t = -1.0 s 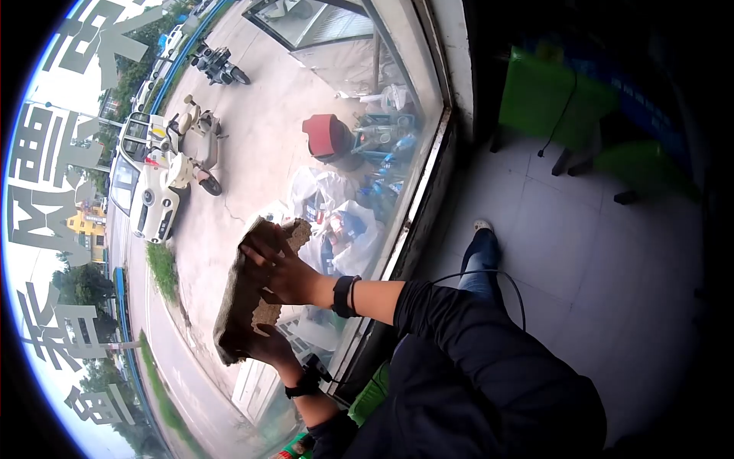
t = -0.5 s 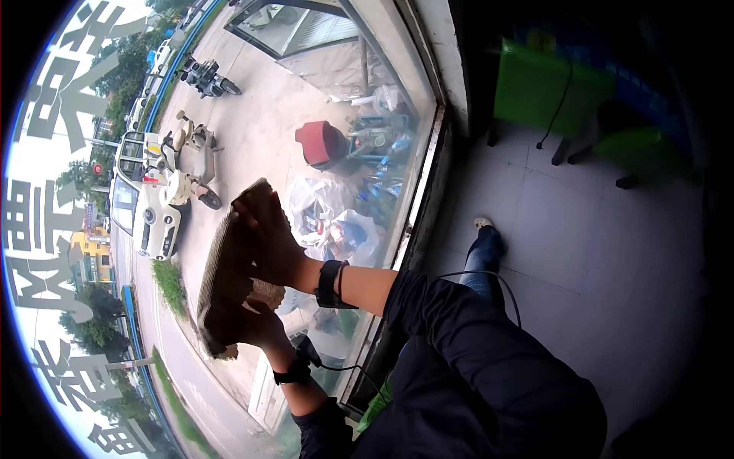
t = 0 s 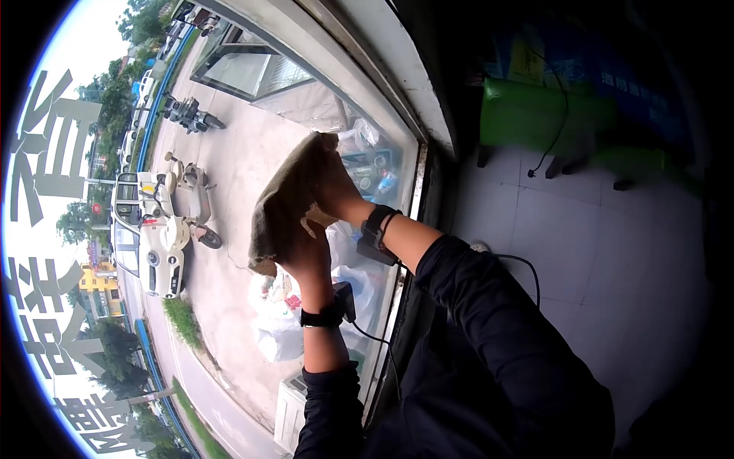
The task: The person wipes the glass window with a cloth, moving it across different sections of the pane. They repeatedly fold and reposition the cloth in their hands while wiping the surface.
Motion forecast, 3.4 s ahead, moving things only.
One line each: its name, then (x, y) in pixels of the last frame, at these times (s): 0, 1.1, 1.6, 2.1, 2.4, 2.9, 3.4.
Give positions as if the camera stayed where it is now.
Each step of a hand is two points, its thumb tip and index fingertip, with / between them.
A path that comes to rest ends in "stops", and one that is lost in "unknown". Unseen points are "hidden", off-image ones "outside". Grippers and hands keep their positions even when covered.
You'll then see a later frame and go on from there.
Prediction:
brownish-gray cleaning cloth: (287, 201) (309, 151) (323, 163) (325, 227) (310, 241) (279, 321) (277, 370)
left hand: (310, 224)/(281, 204) (319, 185)/(305, 154) (333, 197)/(319, 170) (333, 251)/(316, 235) (313, 273)/(294, 262) (286, 348)/(259, 366) (288, 380)/(271, 383)
right hand: (305, 187)/(303, 158) (322, 142)/(331, 117) (325, 154)/(332, 121) (335, 226)/(330, 190) (327, 239)/(320, 194) (287, 325)/(272, 304) (280, 378)/(265, 366)

